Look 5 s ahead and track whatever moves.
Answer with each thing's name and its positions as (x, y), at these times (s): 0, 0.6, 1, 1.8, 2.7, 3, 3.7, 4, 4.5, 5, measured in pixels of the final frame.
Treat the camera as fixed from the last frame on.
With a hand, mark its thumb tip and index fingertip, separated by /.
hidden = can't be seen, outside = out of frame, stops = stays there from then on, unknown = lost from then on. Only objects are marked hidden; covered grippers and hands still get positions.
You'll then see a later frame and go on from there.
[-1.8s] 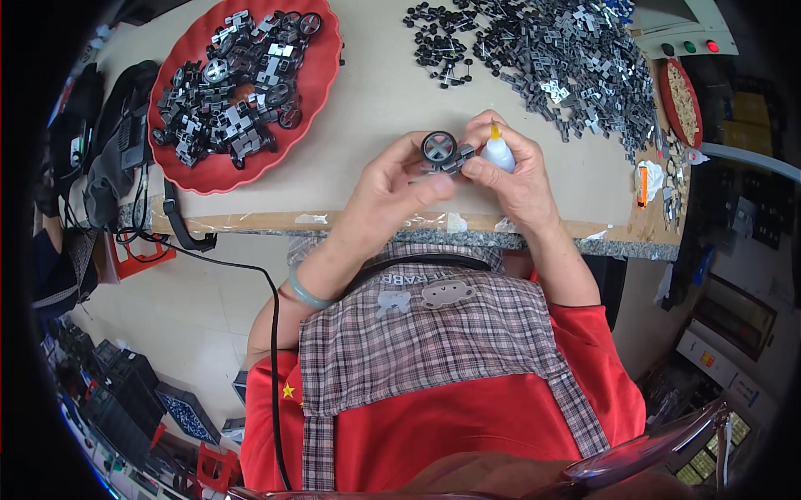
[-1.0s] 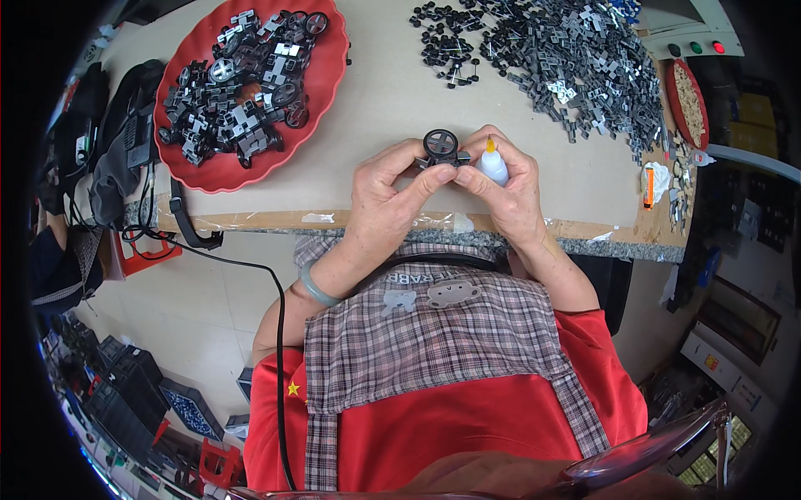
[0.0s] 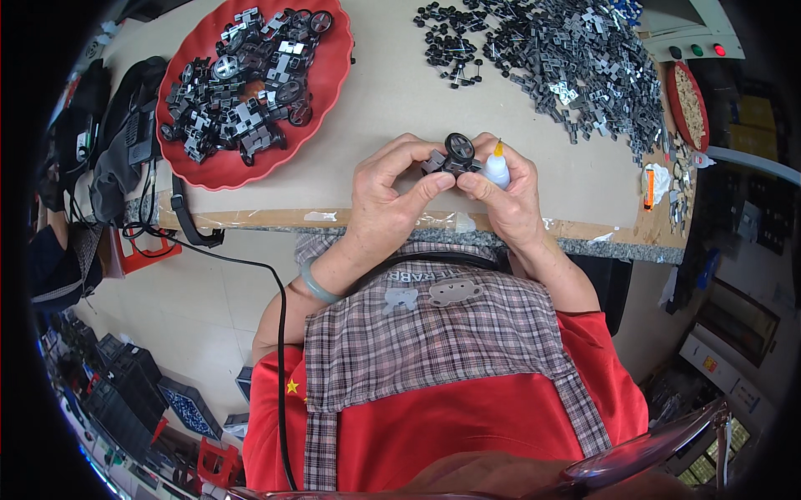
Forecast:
white glue bottle with yellow nozzle: (497, 167) (473, 98) outside outside (474, 153) (509, 89) (508, 102) (505, 106) (495, 177) (486, 182)
grey toy chassis with black wheels: (452, 156) (411, 95) hidden hidden hidden hidden hidden hidden hidden hidden
grey toy chassis with black wheels: hidden hidden hidden outside (417, 150) (403, 150) (421, 159) (423, 165) (436, 178) (440, 181)
left hand: (450, 179)/(443, 157) (426, 158)/(411, 110) (428, 161)/(437, 135) (428, 162)/(440, 143) (412, 168)/(405, 118) (377, 149)/(402, 117) (397, 155)/(426, 130) (401, 159)/(431, 135) (412, 158)/(444, 146) (424, 163)/(447, 146)
right hand: (459, 178)/(468, 172) (429, 110)/(435, 99) outside outside (453, 157)/(442, 146) (487, 85)/(490, 75) (507, 100)/(500, 88) (505, 105)/(498, 95) (472, 170)/(454, 151) (476, 171)/(454, 152)

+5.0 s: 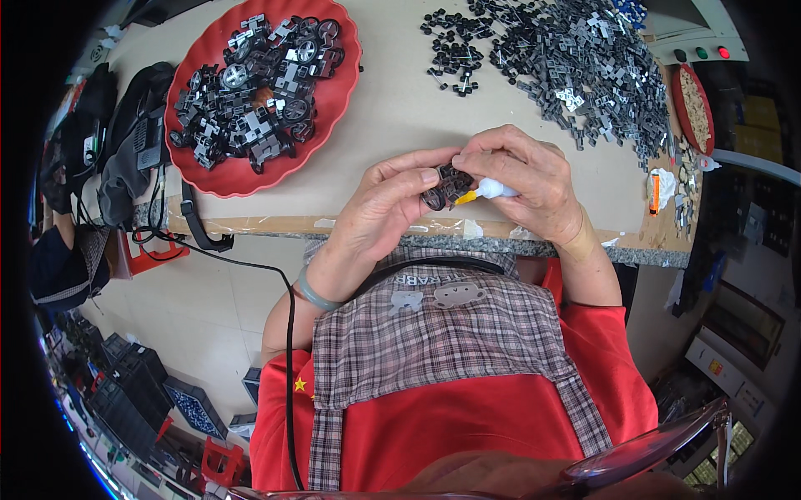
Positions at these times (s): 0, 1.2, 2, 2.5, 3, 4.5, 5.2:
white glue bottle with yellow nozzle: (493, 187) (504, 175) (519, 158) (514, 162) (515, 162) (505, 173) (529, 174)
grey toy chassis with black wheels: (448, 186) (437, 175) (429, 178) (431, 179) (432, 178) (430, 172) (432, 170)
small axle with black wheels: (448, 167) (438, 156) (431, 159) (432, 162) (433, 159) (430, 154) (430, 152)
left hand: (432, 169)/(455, 152) (411, 153)/(449, 148) (403, 156)/(450, 150) stops
right hand: (483, 177)/(461, 158) (472, 187)/(447, 145) (509, 170)/(530, 114) (503, 174)/(521, 116) (501, 174)/(523, 118) (490, 187)/(512, 130) (515, 185)/(542, 132)

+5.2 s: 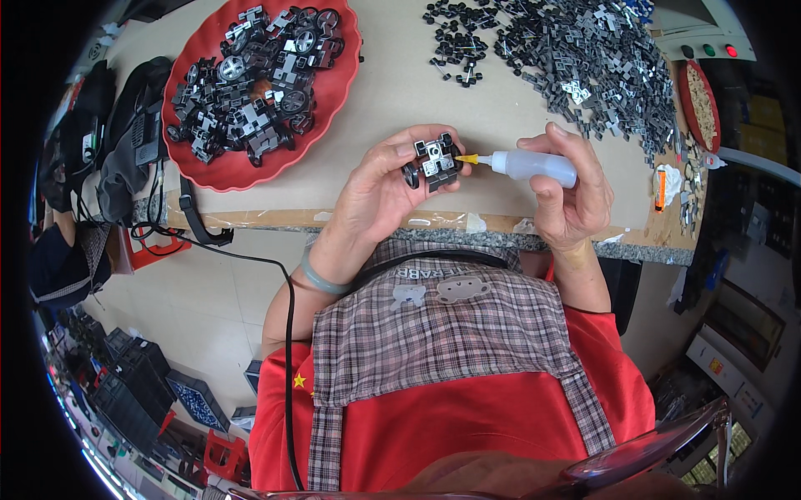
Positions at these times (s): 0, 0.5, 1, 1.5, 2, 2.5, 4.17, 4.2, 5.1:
white glue bottle with yellow nozzle: (534, 167) (527, 168) (612, 124) (574, 128) (557, 148) (540, 156) (529, 192) (529, 194) (510, 157)
grey toy chassis with black wheels: (434, 162) (433, 162) (424, 163) (427, 162) (429, 163) (431, 161) (467, 182) (467, 182) (460, 147)
small flat grey cover plate: hidden hidden hidden hidden (535, 135) (513, 146) (478, 175) (478, 176) (464, 161)
left hand: (406, 143)/(450, 132) (406, 145)/(447, 131) (396, 149)/(440, 136) (397, 146)/(443, 135) (402, 147)/(443, 133) (404, 147)/(448, 133) (454, 161)/(475, 153) (454, 162)/(474, 154) (465, 170)/(465, 133)
right hand: (520, 179)/(549, 125) (510, 178)/(541, 126) (594, 124)/(614, 108) (567, 123)/(574, 114) (547, 143)/(548, 130) (527, 154)/(532, 140) (487, 188)/(481, 173) (485, 189)/(479, 174) (477, 168)/(479, 152)

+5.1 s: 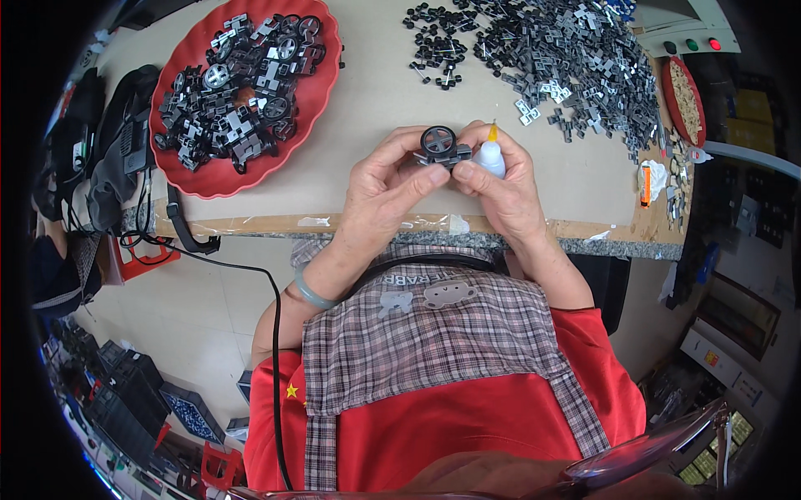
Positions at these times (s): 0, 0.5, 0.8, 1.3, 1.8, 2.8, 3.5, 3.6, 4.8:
white glue bottle with yellow nozzle: (491, 157) (483, 173) (483, 171) (481, 162) (429, 78) outside (446, 20) (451, 41) (474, 86)
grey toy chassis with black wheels: (441, 149) (439, 155) (440, 154) (435, 147) (369, 81) hidden hidden hidden hidden
grey toy chassis with black wheels: hidden hidden hidden hidden hidden hidden (393, 44) (395, 63) (408, 159)
left hand: (445, 172)/(445, 135) (441, 175)/(441, 150) (441, 171)/(438, 152) (431, 168)/(426, 150) (427, 163)/(429, 137) (434, 172)/(447, 155) (418, 160)/(429, 136) (410, 155)/(421, 130) (391, 156)/(425, 132)
right hand: (457, 169)/(460, 153) (439, 182)/(452, 168) (441, 179)/(453, 167) (442, 168)/(452, 162) (388, 97)/(395, 82) outside (412, 34)/(394, 10) (422, 64)/(397, 34) (471, 85)/(465, 75)

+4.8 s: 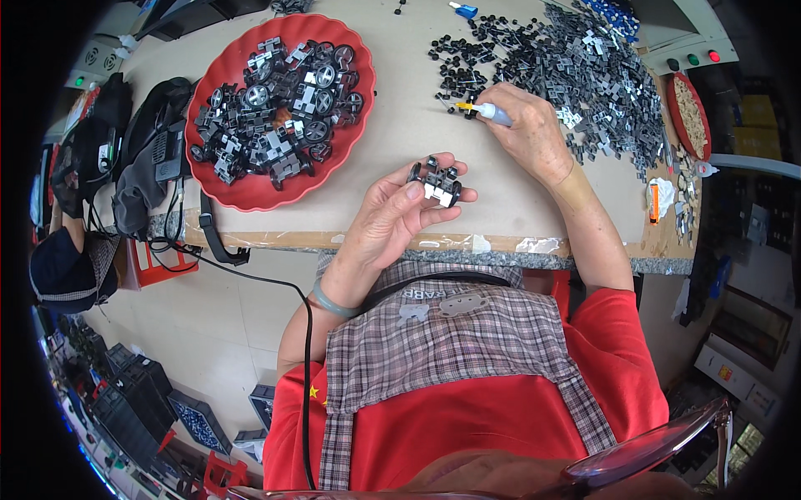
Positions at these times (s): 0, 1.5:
white glue bottle with yellow nozzle: (493, 114) (518, 134)
small axle with black wheels: (466, 112) (468, 143)
right hand: (490, 113)/(485, 104) (482, 148)/(479, 131)

